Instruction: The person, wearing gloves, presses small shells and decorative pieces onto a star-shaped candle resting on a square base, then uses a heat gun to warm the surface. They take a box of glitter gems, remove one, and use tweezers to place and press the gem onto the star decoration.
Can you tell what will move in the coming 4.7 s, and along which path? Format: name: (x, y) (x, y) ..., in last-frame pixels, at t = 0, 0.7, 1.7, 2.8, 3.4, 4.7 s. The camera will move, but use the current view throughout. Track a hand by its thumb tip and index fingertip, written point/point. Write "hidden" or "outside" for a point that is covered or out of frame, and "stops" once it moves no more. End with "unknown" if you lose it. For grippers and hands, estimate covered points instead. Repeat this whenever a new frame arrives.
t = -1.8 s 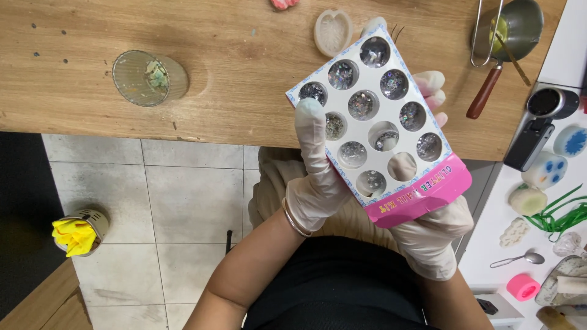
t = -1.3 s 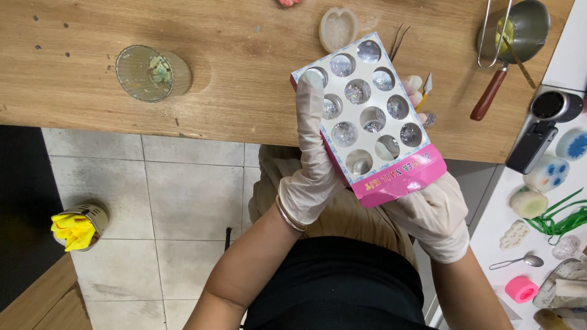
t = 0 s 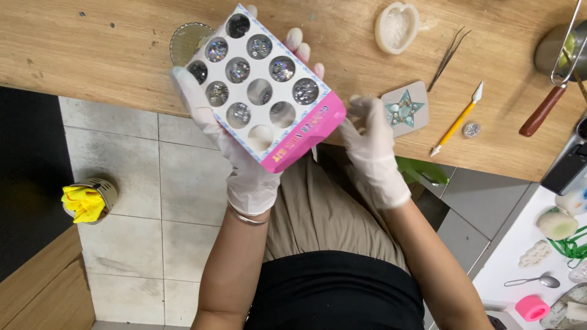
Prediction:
pink and white glitter kit box: (258, 89) (367, 116) (378, 120) (371, 125) (350, 125) (283, 64)
small jar of silver-blue glitter: (238, 115) (344, 152) (354, 146) hidden hidden (429, 177)
left hand: (177, 79)/(257, 36) (272, 114)/(385, 84) (288, 116)/(355, 76) (289, 104)/(375, 70) (285, 107)/(346, 83) (262, 50)/(254, 43)
right hand: (338, 118)/(352, 103) (368, 185)/(392, 151) (373, 187)/(381, 159) (378, 174)/(383, 143) (348, 167)/(347, 143) (420, 178)/(438, 178)

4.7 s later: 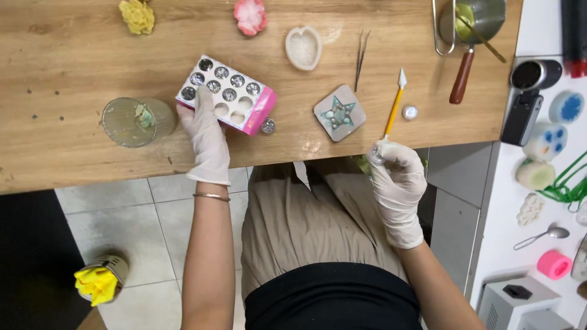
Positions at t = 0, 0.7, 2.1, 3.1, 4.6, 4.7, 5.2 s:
pink and white glitter kit box: (226, 94) (222, 74) stops
small jar of silver-blue glitter: (377, 154) (381, 172) (363, 150) (288, 127) (273, 129) stops
clear round jar lid: (377, 152) (383, 170) (406, 114) (378, 75) stops
metal tweezers: (360, 60) (360, 60) (360, 60) (360, 60) (360, 68) (358, 60) (318, 56)
left hand: (202, 89)/(195, 85) (355, 151)/(373, 148) (348, 140)/(367, 139) (268, 135)/(279, 131) (241, 124)/(233, 115) (244, 125)/(236, 117) (251, 126)/(246, 124)
right hand: (371, 157)/(384, 152) (375, 182)/(402, 157) (404, 124)/(416, 108) (286, 136)/(287, 109) (370, 61)/(349, 46) (373, 58)/(359, 45) (310, 61)/(310, 53)

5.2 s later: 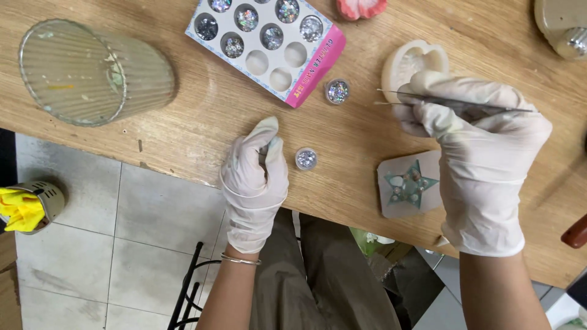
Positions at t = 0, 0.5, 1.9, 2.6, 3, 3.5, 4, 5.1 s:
metal tweezers: (454, 102) (401, 95) (390, 99) (432, 94) (505, 161) (465, 207) (456, 205) (469, 207)
right hand: (425, 95)/(434, 83) (363, 90)/(366, 80) (358, 88)/(364, 78) (378, 86)/(389, 86) (463, 149)/(466, 148) (448, 179)/(464, 173) (438, 177)/(454, 169) (452, 185)/(475, 183)

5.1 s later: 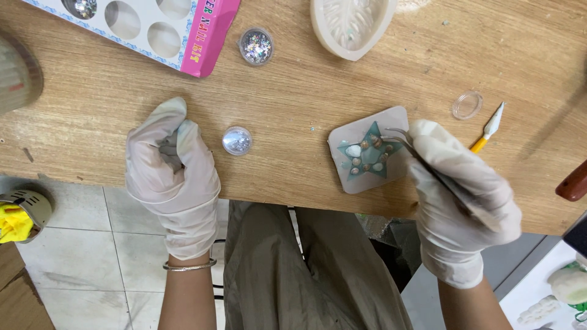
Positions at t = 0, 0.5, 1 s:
metal tweezers: (438, 176) (468, 171) (451, 148)
left hand: (189, 126)/(179, 124) (193, 125)/(182, 124) (370, 199)/(371, 169)
right hand: (410, 156)/(435, 150) (435, 163)/(470, 165) (417, 143)/(433, 138)

